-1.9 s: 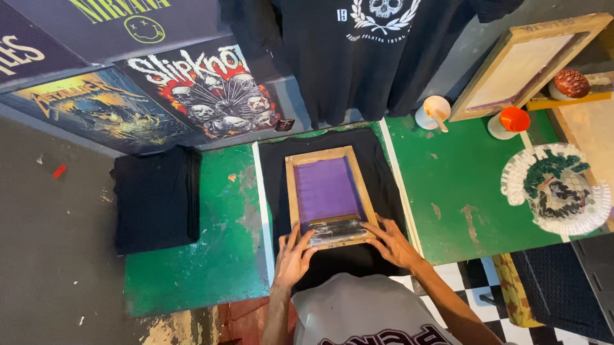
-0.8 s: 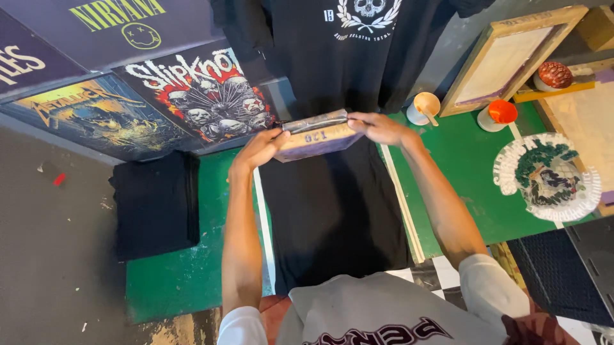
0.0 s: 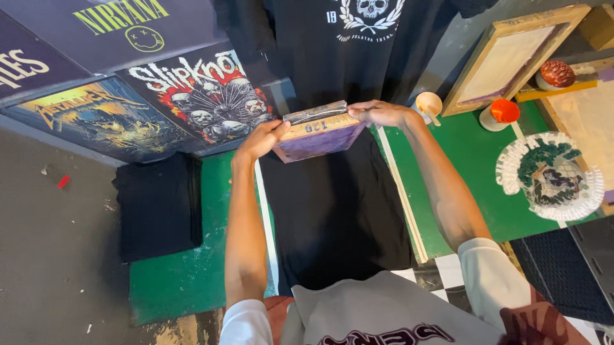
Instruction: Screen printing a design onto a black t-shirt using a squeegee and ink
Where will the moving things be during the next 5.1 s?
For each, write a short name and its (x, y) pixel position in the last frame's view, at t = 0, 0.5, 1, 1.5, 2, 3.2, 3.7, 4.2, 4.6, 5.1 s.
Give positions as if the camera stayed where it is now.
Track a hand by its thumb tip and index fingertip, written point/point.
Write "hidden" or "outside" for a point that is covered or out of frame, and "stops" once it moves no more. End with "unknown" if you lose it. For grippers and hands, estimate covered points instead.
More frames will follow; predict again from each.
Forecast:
wooden screen frame with purple mesh: (318, 140) (317, 139) (321, 155) (324, 195) (322, 201) (328, 206) stops
metal squeegee with yellow blade: (315, 112) (314, 110) (318, 142) (332, 228) (333, 237) (326, 189) (329, 194) (327, 200) (335, 241) (328, 202)
left hand: (291, 123)/(291, 133) (288, 122)/(287, 133) (294, 155)/(293, 160) (312, 248)/(310, 233) (311, 259)/(313, 240) (319, 194)/(319, 183) (324, 203)/(321, 183) (321, 210)/(327, 189) (330, 251)/(335, 232) (322, 206)/(324, 189)
right hand: (352, 111)/(349, 109) (348, 110)/(347, 107) (356, 145)/(347, 137) (363, 239)/(355, 222) (356, 250)/(353, 233) (334, 202)/(336, 197) (337, 205)/(318, 187) (333, 209)/(318, 196) (344, 247)/(327, 231) (330, 205)/(320, 190)

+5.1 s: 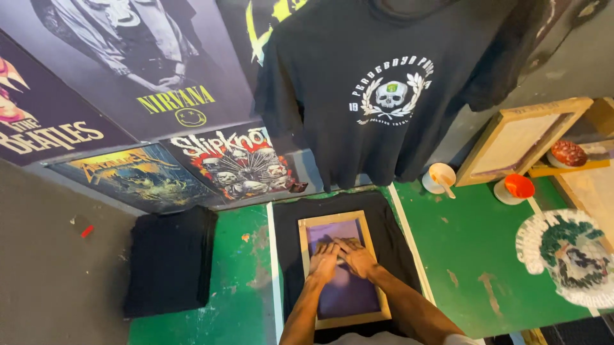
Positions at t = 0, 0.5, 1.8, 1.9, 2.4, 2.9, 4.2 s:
left hand: (335, 263)/(338, 245) (331, 261)/(335, 238) (335, 277)/(346, 257) (331, 263)/(339, 245) (327, 259)/(336, 242) (331, 260)/(335, 238) (329, 266)/(335, 246)
right hand: (343, 262)/(333, 246) (348, 263)/(329, 242) (355, 276)/(341, 263) (352, 260)/(336, 247) (346, 258)/(331, 245) (345, 258)/(329, 244) (343, 264)/(329, 250)

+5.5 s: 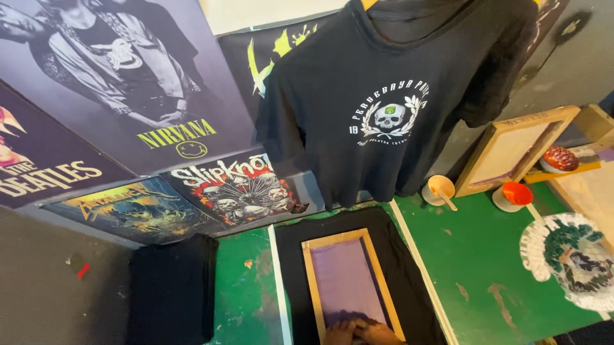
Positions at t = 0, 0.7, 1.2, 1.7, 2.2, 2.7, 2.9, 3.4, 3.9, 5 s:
metal squeegee with yellow blade: (357, 335) (342, 267) (343, 272) (357, 323) (346, 277) (347, 264) (345, 265) (362, 330) (350, 288) (346, 269)
left hand: (359, 336)/(354, 322) (337, 278)/(338, 258) (337, 281)/(339, 263) (355, 337)/(353, 308) (337, 287)/(342, 267) (341, 277)/(342, 258) (340, 277)/(341, 258) (360, 330)/(358, 314) (341, 296)/(346, 274) (340, 278)/(342, 259)

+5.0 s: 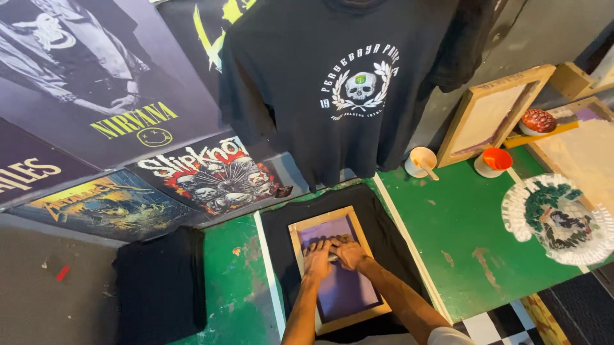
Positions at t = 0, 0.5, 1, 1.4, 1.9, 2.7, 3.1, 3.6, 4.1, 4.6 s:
metal squeegee with yellow blade: (333, 254) (334, 252) (336, 263) (355, 315) (327, 247) (322, 255) (323, 255) (323, 252) (345, 308) (335, 275)
left hand: (328, 263)/(330, 245) (330, 262)/(330, 244) (330, 273)/(332, 252) (348, 327)/(350, 301) (325, 257)/(325, 237) (316, 262)/(320, 243) (317, 259)/(321, 246) (314, 259)/(320, 241) (337, 304)/(340, 289) (327, 284)/(330, 264)
right hand: (327, 258)/(337, 257) (328, 253)/(335, 254) (343, 268)/(326, 253) (361, 317)/(345, 304) (334, 251)/(326, 245) (328, 255)/(318, 246) (330, 257)/(320, 249) (327, 254)/(318, 245) (346, 303)/(336, 293) (342, 275)/(329, 265)

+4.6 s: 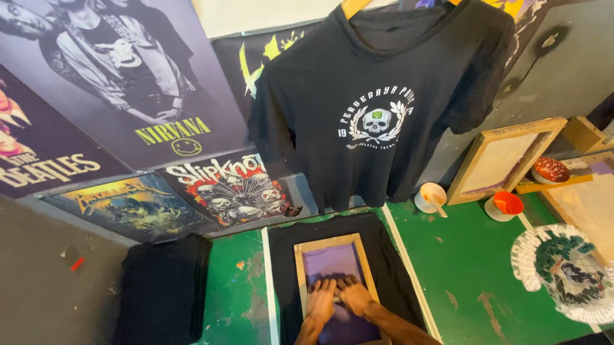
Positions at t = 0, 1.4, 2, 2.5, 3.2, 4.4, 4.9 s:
metal squeegee with yellow blade: (337, 296) (329, 277) outside (331, 292) (325, 279) outside (338, 297)
left hand: (328, 304)/(334, 284) (327, 283)/(328, 270) (346, 339)/(342, 333) (325, 302)/(329, 280) (318, 285)/(322, 269) outside/(343, 327) (330, 306)/(334, 282)
right hand: (344, 297)/(332, 285) (338, 289)/(334, 287) (346, 335)/(334, 322) (339, 296)/(330, 288) (331, 291)/(326, 286) outside/(338, 332) (343, 295)/(332, 284)

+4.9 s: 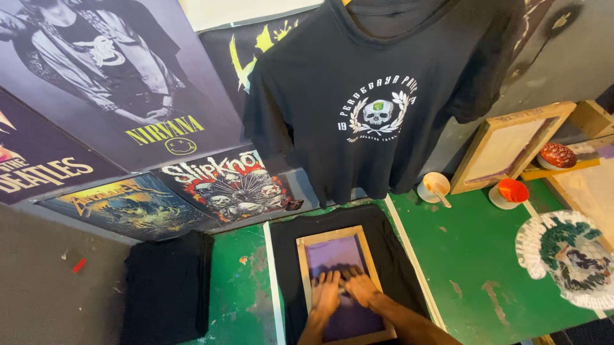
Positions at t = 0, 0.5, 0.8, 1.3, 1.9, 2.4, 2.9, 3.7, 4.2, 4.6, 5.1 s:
metal squeegee with yellow blade: (342, 288) (336, 275) (336, 274) (339, 286) (343, 302) (332, 271) (332, 274) (340, 282) (336, 271) (335, 271) (345, 306)
left hand: (334, 297)/(338, 274) (327, 287)/(332, 266) (328, 281)/(332, 265) unknown
right hand: (347, 286)/(336, 276) (344, 288)/(327, 267) (347, 285)/(326, 265) unknown

